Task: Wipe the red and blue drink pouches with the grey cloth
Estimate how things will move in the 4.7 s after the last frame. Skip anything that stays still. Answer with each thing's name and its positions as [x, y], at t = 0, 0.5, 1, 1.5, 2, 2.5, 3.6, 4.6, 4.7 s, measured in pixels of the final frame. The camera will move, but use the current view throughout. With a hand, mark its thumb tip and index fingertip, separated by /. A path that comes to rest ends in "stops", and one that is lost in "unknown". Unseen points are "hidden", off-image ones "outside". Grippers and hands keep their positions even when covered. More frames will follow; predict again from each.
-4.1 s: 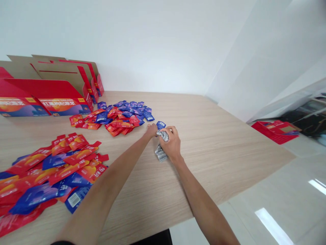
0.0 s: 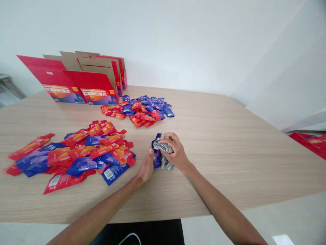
grey striped cloth: [165, 151] [163, 160] [164, 158] [165, 154] [166, 155] [163, 165] [176, 147] [166, 153] [168, 152]
blue drink pouch: [157, 152] [153, 151] [155, 152] [155, 154] [156, 154] hidden [157, 156] [158, 158] [159, 159]
left hand: [156, 149]/[158, 149] [148, 144]/[155, 148] [150, 145]/[157, 149] [152, 145]/[159, 147] [153, 145]/[159, 148] unknown
right hand: [160, 148]/[158, 144] [155, 157]/[153, 153] [157, 156]/[155, 153] [160, 150]/[157, 146] [159, 153]/[156, 148] [156, 165]/[153, 161] [176, 138]/[175, 135] [162, 149]/[158, 145] [164, 147]/[160, 143]

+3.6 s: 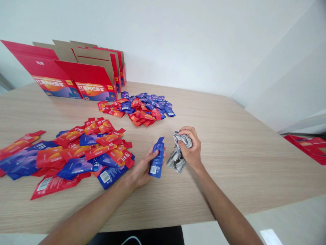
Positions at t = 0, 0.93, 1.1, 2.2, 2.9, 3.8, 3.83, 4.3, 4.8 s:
grey striped cloth: [179, 150] [168, 155] [169, 154] [163, 168] [163, 167] [178, 148] stops
blue drink pouch: [157, 159] [159, 160] [160, 161] [154, 154] [154, 153] [42, 112] [42, 113] hidden hidden
left hand: [161, 152]/[162, 148] [155, 149]/[161, 148] [157, 150]/[162, 148] [150, 147]/[155, 148] [150, 146]/[155, 147] [58, 118]/[54, 105] unknown
right hand: [179, 140]/[178, 137] [163, 151]/[159, 147] [166, 149]/[162, 145] [156, 166]/[152, 162] [156, 166]/[152, 162] [176, 142]/[173, 138] [175, 142]/[173, 138] [174, 142]/[171, 138] [176, 141]/[174, 136]

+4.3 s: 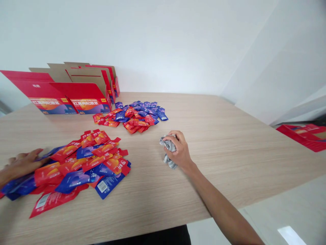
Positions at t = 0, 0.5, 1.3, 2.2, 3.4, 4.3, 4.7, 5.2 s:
grey striped cloth: [170, 150] [171, 148] [173, 144] [171, 149] [160, 160] [158, 165] [159, 162] [157, 174]
blue drink pouch: hidden hidden hidden [159, 128] [153, 164] [152, 164] [152, 163] [147, 157]
right hand: [166, 145]/[163, 141] [168, 144]/[165, 139] [170, 140]/[168, 136] [168, 144]/[166, 139] [155, 157]/[152, 153] [153, 163]/[150, 159] [154, 161]/[151, 157] [149, 175]/[147, 170]

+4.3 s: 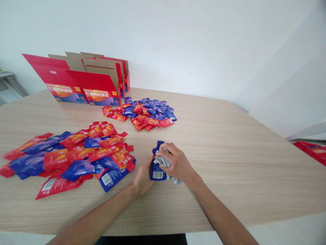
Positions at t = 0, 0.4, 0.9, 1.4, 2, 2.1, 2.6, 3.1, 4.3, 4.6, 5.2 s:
grey striped cloth: [165, 165] [166, 163] [162, 175] [168, 163] [180, 159] [180, 159] [165, 163] [157, 177] [163, 172] [162, 171] [159, 179]
blue drink pouch: [158, 163] [158, 163] [153, 156] [157, 161] [157, 170] [156, 169] [156, 168] [153, 157] [153, 164] [153, 164] [153, 161]
left hand: [154, 154]/[162, 155] [155, 154]/[162, 155] [149, 152]/[157, 154] [153, 153]/[161, 154] [160, 157]/[160, 162] [156, 154]/[160, 157] [152, 151]/[162, 152] [149, 147]/[158, 147] [149, 150]/[159, 150] [149, 149]/[158, 149] [149, 149]/[158, 153]
right hand: [159, 163]/[157, 158] [160, 160]/[158, 156] [154, 174]/[152, 169] [161, 159]/[158, 155] [183, 143]/[182, 142] [183, 143]/[182, 141] [158, 162]/[157, 159] [152, 177]/[150, 173] [155, 173]/[153, 169] [155, 171]/[153, 166] [153, 181]/[151, 176]

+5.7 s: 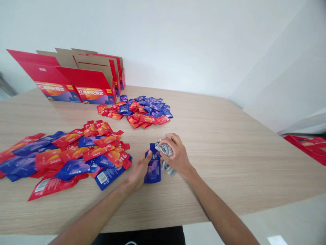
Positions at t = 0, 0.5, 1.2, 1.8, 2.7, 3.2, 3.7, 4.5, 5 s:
grey striped cloth: [167, 154] [169, 152] [175, 151] [176, 150] [177, 145] [162, 158] [155, 169] [155, 170] [158, 170]
blue drink pouch: [153, 165] [153, 169] [133, 158] [126, 165] stops
blue drink pouch: hidden hidden hidden hidden hidden [151, 164] [150, 162] [148, 158] [148, 157]
left hand: [153, 150]/[156, 149] [152, 159]/[155, 150] [137, 162]/[144, 160] [137, 129]/[134, 132] unknown
right hand: [162, 150]/[159, 146] [166, 147]/[164, 143] [171, 144]/[168, 139] [170, 143]/[169, 138] [173, 140]/[172, 135] [155, 157]/[155, 151] [149, 172]/[147, 166] [149, 171]/[147, 166] [151, 172]/[149, 167]

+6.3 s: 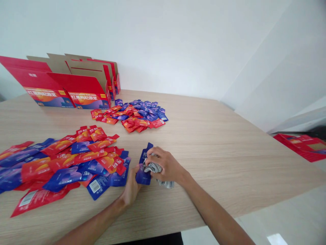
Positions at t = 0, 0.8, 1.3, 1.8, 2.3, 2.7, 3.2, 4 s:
grey striped cloth: [156, 170] [153, 179] [162, 160] [168, 157] [153, 173] [158, 164] [150, 182] [152, 175]
blue drink pouch: [145, 165] [145, 161] [148, 160] [145, 160] [144, 158] [148, 168] [144, 157] [146, 159]
left hand: [142, 164]/[143, 168] [140, 166]/[139, 167] [145, 162]/[150, 163] [149, 162]/[150, 161] [140, 156]/[145, 163] [147, 159]/[151, 164] [139, 158]/[140, 161] [143, 159]/[147, 162]
right hand: [150, 170]/[147, 167] [148, 180]/[145, 178] [160, 153]/[157, 150] [167, 150]/[164, 146] [146, 174]/[144, 171] [151, 160]/[148, 156] [143, 183]/[141, 178] [145, 176]/[143, 172]

